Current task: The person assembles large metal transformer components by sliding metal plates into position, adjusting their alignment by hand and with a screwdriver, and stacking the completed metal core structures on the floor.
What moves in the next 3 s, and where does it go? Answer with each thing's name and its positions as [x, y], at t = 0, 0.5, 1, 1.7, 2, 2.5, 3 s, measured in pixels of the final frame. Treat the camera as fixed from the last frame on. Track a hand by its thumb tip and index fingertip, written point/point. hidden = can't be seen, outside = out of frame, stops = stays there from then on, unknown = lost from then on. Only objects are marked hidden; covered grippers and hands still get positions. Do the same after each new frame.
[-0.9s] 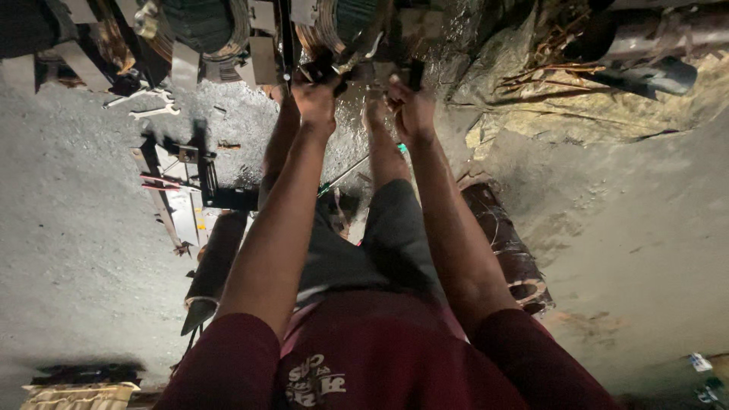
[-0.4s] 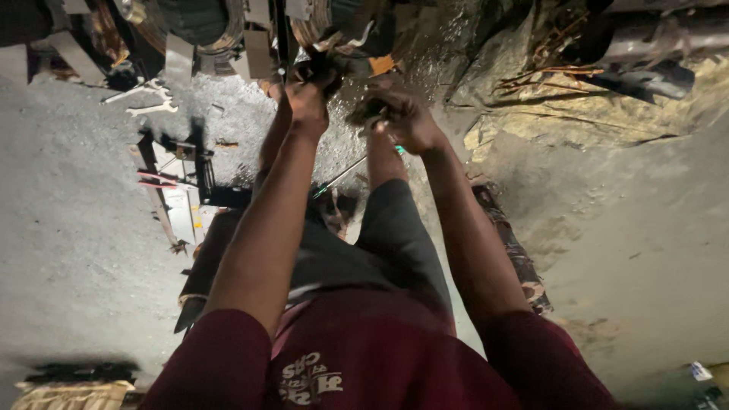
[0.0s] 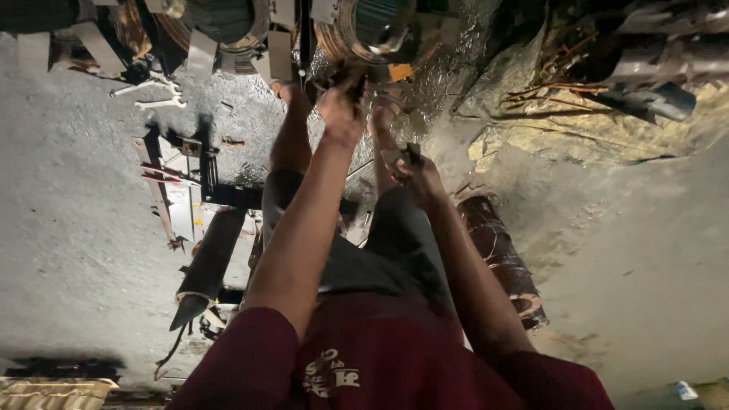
bunch of small dark spacer plates: [347, 84] [340, 85] [337, 85] [350, 81] [355, 115] [330, 185] [352, 154]
small stack of dark spacer plates: [411, 156] [406, 164] [493, 39] [465, 40] [456, 38] [482, 109] [389, 171]
left hand: [342, 79]/[346, 73] [355, 93]/[342, 69] [347, 91]/[346, 79] [368, 76]/[357, 63] [374, 122]/[364, 119] [347, 198]/[340, 190] [374, 166]/[360, 120]
right hand: [402, 161]/[401, 152] [395, 170]/[393, 155] [478, 55]/[477, 29] [456, 38]/[467, 14] [447, 57]/[471, 24] [473, 120]/[480, 98] [377, 195]/[387, 139]

